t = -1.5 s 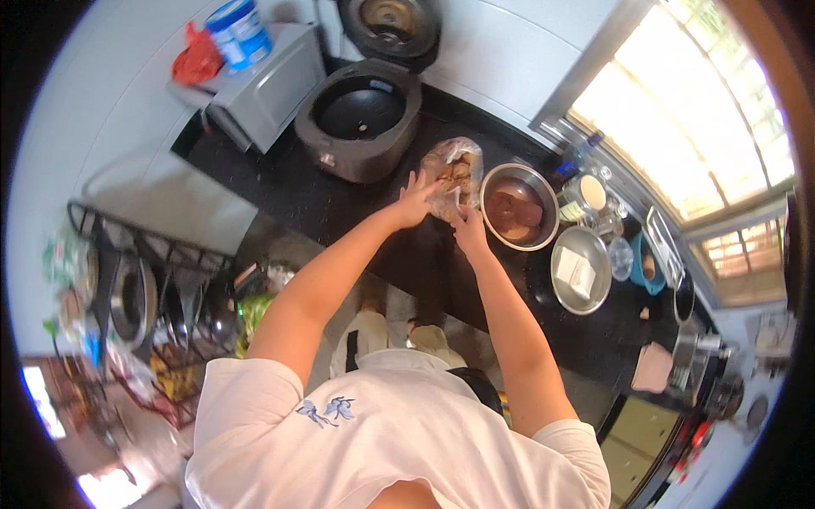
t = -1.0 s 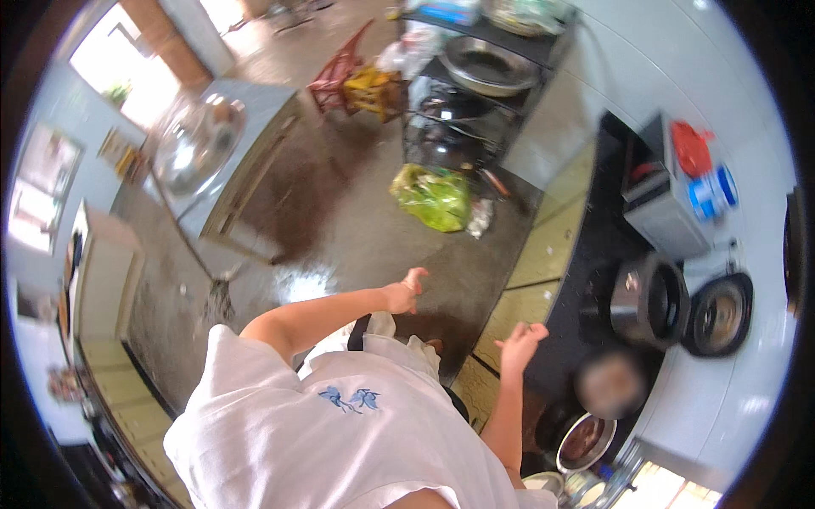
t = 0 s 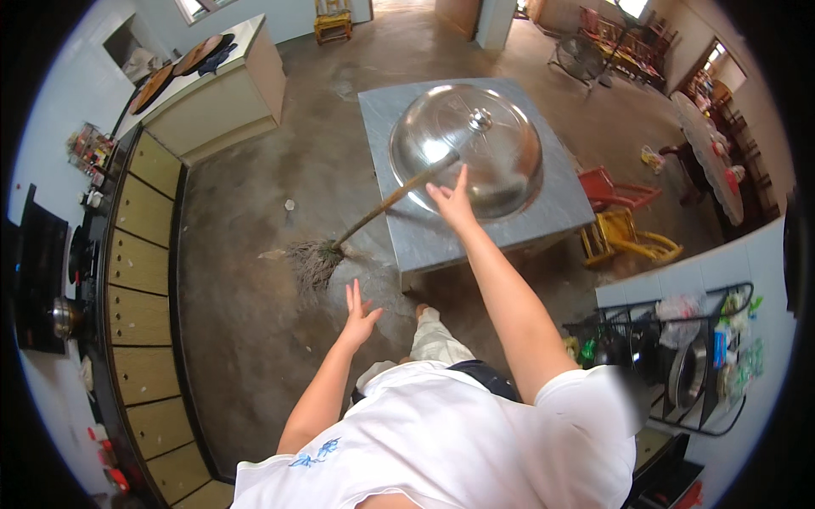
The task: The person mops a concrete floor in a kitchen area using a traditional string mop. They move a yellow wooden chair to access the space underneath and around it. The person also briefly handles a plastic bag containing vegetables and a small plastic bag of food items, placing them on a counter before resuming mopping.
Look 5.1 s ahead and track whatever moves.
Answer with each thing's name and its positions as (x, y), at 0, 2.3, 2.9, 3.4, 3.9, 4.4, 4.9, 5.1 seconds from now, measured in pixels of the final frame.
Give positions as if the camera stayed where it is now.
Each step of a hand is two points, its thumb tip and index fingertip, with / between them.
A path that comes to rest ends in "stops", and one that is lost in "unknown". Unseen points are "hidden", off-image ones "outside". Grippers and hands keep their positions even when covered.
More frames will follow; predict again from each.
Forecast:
string mop with wooden handle: (372, 214) (563, 320) (545, 327) (495, 338) (458, 391) (441, 426) (427, 383) (414, 357)
left hand: (378, 310)/(352, 280) (583, 333)/(580, 335) (546, 344)/(541, 337) (476, 367)/(468, 363) (427, 421)/(423, 418) (429, 445)/(426, 439) (400, 404)/(399, 401) (384, 380)/(382, 377)
right hand: (433, 187)/(471, 167) (605, 353)/(608, 361) (542, 358)/(539, 361) (439, 389)/(435, 392) (382, 446)/(377, 448) (396, 441)/(394, 439) (346, 401)/(337, 399) (321, 393)/(313, 395)

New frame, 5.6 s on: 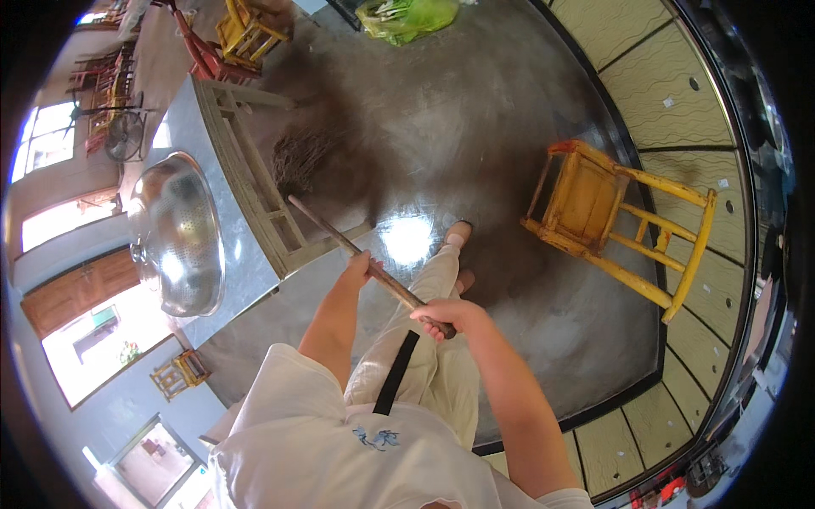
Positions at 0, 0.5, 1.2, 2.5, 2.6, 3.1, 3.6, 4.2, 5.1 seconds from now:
string mop with wooden handle: (344, 242) (415, 223) (464, 323) (376, 442) (371, 439) (314, 380) (270, 343) (347, 406) (314, 464)
left hand: (369, 251)/(371, 254) (456, 238)/(460, 243) (477, 348)/(475, 348) (402, 438)/(402, 441) (398, 437)/(398, 439) (345, 384)/(347, 387) (287, 337)/(290, 341) (372, 414)/(372, 412) (341, 457)/(342, 456)
right hand: (414, 317)/(429, 319) (519, 330)/(530, 332) (460, 436)/(453, 444) (392, 499)/(389, 505) (392, 498)/(390, 503) (344, 450)/(344, 459) (295, 395)/(302, 405) (372, 480)/(377, 480) (325, 508)/outside

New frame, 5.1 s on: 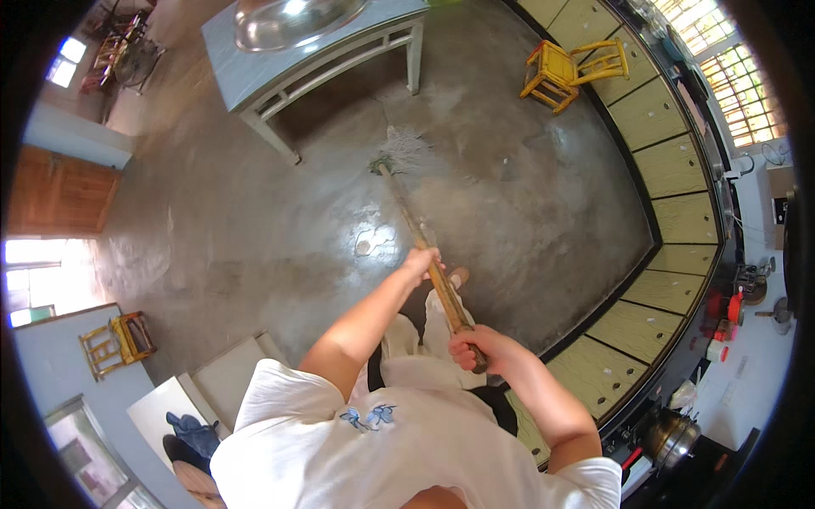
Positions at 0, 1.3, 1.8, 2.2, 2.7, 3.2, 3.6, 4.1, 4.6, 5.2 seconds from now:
string mop with wooden handle: (414, 229) (499, 275) (621, 267) (590, 283) (403, 316) (273, 313) (350, 242) (512, 161) (564, 53) (523, 51)
left hand: (438, 253)/(436, 257) (512, 258)/(515, 264) (620, 283)/(620, 288) (582, 297)/(578, 298) (397, 309)/(394, 314) (287, 281)/(286, 286) (383, 219)/(390, 225) (490, 161)/(497, 164) (545, 60)/(550, 65) (516, 46)/(519, 48)
right hand: (451, 342)/(464, 342) (591, 287)/(589, 279) (652, 333)/(656, 328) (600, 344)/(606, 343) (322, 405)/(330, 403) (279, 361)/(279, 359) (447, 220)/(446, 222) (551, 128)/(550, 130) (588, 29)/(587, 33) (618, 65)/(624, 62)

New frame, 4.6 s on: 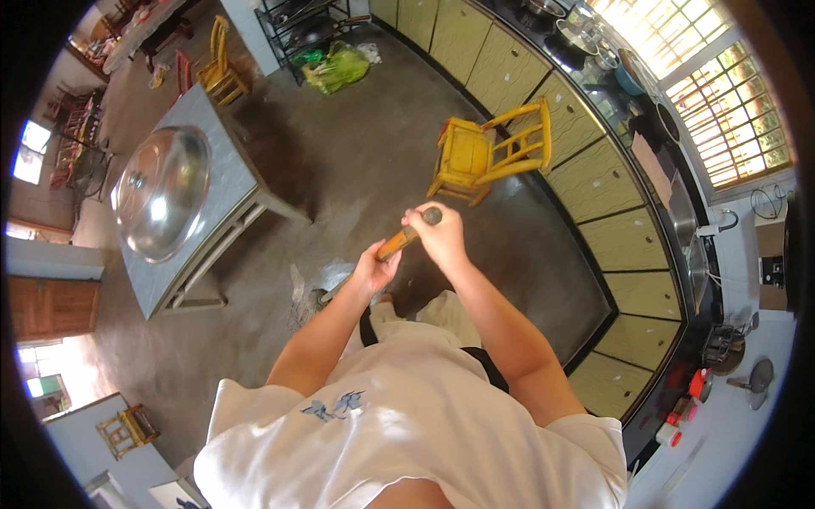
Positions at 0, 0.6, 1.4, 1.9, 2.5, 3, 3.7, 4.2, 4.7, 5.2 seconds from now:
string mop with wooden handle: (390, 247) (376, 204) (284, 186) (253, 208) (262, 198) (260, 223) (238, 366) (241, 392) (245, 373) (213, 402)
yellow wooden chair: (484, 155) (487, 154) (422, 134) (305, 129) (270, 135) (257, 121) stops
left hand: (382, 241)/(391, 243) (363, 204)/(368, 203) (274, 188)/(279, 187) (250, 199)/(252, 200) (260, 191)/(266, 192) (249, 211)/(254, 208) (247, 348)/(254, 350) (263, 382)/(265, 382) (289, 364)/(287, 363) (243, 389)/(237, 386)
right hand: (412, 214)/(413, 217) (542, 146)/(551, 138) (416, 109)/(424, 108) (309, 105)/(314, 102) (281, 119)/(284, 119) (211, 121)/(207, 141) (187, 361)/(188, 342) (173, 404)/(177, 387) (185, 411)/(181, 398) (181, 438)/(177, 430)

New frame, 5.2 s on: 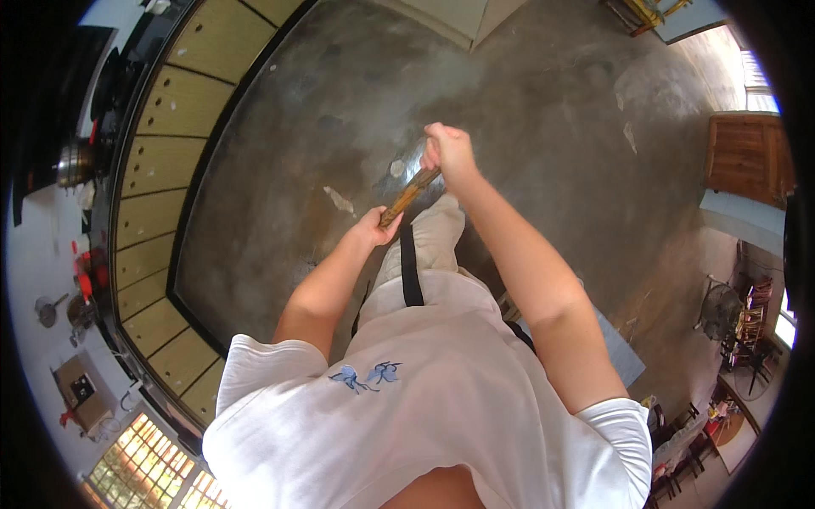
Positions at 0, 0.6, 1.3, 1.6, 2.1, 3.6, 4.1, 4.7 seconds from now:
string mop with wooden handle: (396, 207) (525, 55) (691, 77) (693, 67) (655, 120) (688, 92) (706, 142) (684, 243)
left hand: (387, 206)/(396, 207) (502, 60)/(501, 63) (671, 76)/(671, 80) (674, 71)/(673, 74) (620, 108)/(621, 113) (668, 89)/(670, 93) (685, 125)/(685, 128) (657, 229)/(656, 227)
right hand: (430, 126)/(438, 146) (594, 34)/(599, 56) (744, 91)/(745, 106) (721, 69)/(725, 84) (708, 135)/(714, 149) (736, 94)/(740, 110) (753, 156)/(756, 171) (723, 207)/(728, 213)

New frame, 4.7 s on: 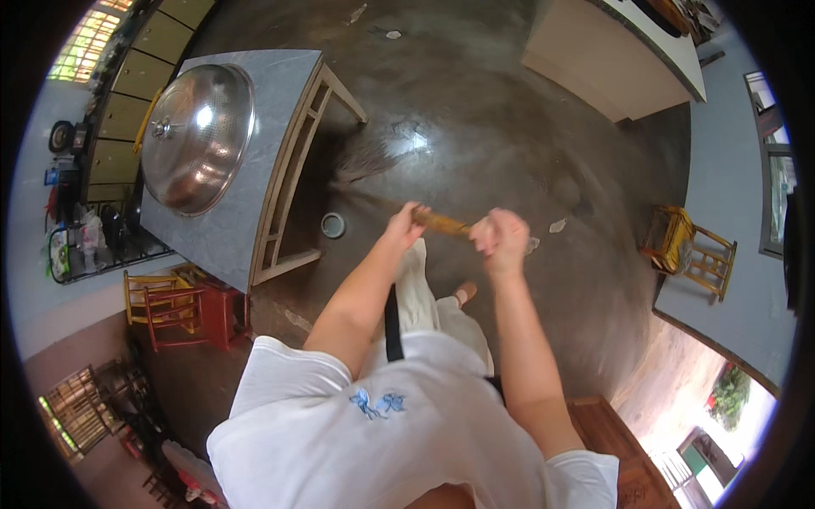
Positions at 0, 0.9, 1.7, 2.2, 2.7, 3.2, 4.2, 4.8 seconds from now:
string mop with wooden handle: (407, 211) (479, 205) (531, 296) (420, 281) (355, 264) (444, 254) (421, 363) (318, 438)
left hand: (415, 204)/(418, 206) (502, 204)/(503, 209) (555, 280)/(554, 283) (443, 282)/(443, 286) (373, 266)/(374, 269) (469, 273)/(467, 276) (443, 348)/(442, 353) (337, 412)/(340, 417)
right hand: (495, 211)/(495, 237) (608, 234)/(605, 257) (646, 321)/(642, 338) (518, 316)/(515, 323) (407, 317)/(408, 318) (500, 351)/(501, 348) (432, 449)/(442, 448) (357, 481)/(361, 479)

